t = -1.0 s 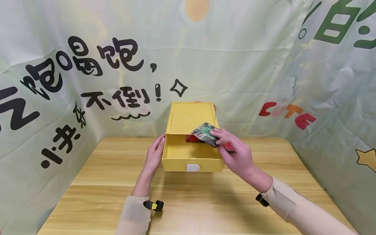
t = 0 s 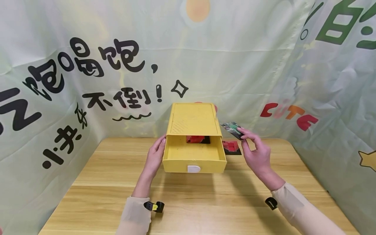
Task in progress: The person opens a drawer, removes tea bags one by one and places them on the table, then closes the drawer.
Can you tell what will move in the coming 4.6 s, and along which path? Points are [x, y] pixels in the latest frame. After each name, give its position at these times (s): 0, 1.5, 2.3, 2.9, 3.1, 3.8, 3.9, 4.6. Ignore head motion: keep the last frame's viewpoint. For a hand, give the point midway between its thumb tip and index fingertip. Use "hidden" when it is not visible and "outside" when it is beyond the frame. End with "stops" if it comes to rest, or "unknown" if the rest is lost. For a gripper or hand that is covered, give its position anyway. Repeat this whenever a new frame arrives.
green and black tea bag: [234, 131] [248, 144] [247, 146] stops
right hand: [247, 137] [257, 145] [255, 148] [251, 150] [250, 151] [250, 152] [250, 152] [250, 147]

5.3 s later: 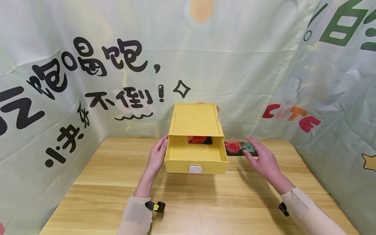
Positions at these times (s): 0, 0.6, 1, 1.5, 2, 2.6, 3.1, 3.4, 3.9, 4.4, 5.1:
red and black tea bag: [200, 140] [200, 140] [200, 140] [200, 140] [200, 140] [200, 140] [200, 140] [200, 140] [192, 139] [192, 139] [193, 143]
right hand: [249, 145] [239, 141] [229, 139] [218, 143] [211, 148] [202, 152] [197, 150] [195, 149] [193, 149] [193, 148] [196, 151]

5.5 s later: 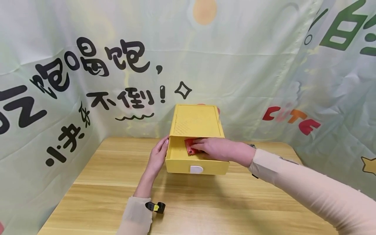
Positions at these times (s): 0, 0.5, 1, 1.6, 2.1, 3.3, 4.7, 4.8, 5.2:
red and black tea bag: [194, 146] [195, 148] [195, 149] [195, 150] [196, 151] [207, 148] [236, 144] [238, 145] [243, 144]
right hand: [198, 153] [199, 155] [200, 154] [202, 152] [203, 151] [215, 148] [240, 145] [243, 145] [251, 145]

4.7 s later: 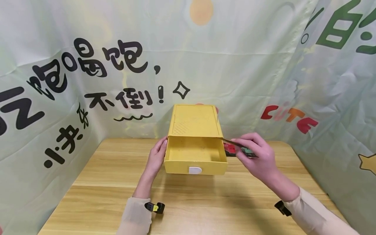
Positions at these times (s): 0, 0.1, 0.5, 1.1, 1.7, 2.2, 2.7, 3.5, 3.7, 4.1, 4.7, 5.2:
red and black tea bag: [233, 143] [235, 143] [241, 143] [250, 144] [260, 144] [262, 141] [262, 144] [264, 148] stops
right hand: [239, 144] [241, 144] [249, 144] [258, 147] [265, 145] [267, 143] [270, 147] [269, 151] [269, 151] [268, 154] stops

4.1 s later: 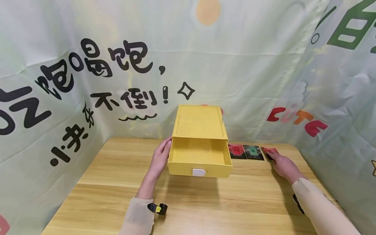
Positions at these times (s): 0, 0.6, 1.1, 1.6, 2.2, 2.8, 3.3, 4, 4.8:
right hand: [274, 157] [272, 158] [274, 158] [271, 155] [261, 151] [249, 150] [242, 156] [218, 174] [197, 180]

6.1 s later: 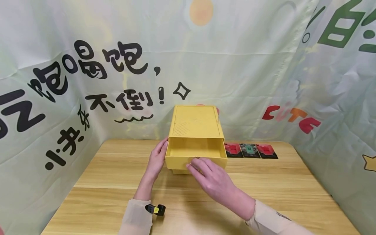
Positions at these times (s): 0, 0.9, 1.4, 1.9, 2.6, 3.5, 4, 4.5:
yellow drawer with white handle: [196, 157] [196, 148] [196, 146] stops
right hand: [193, 168] [193, 159] [195, 153] [195, 149] [197, 153] [196, 162] stops

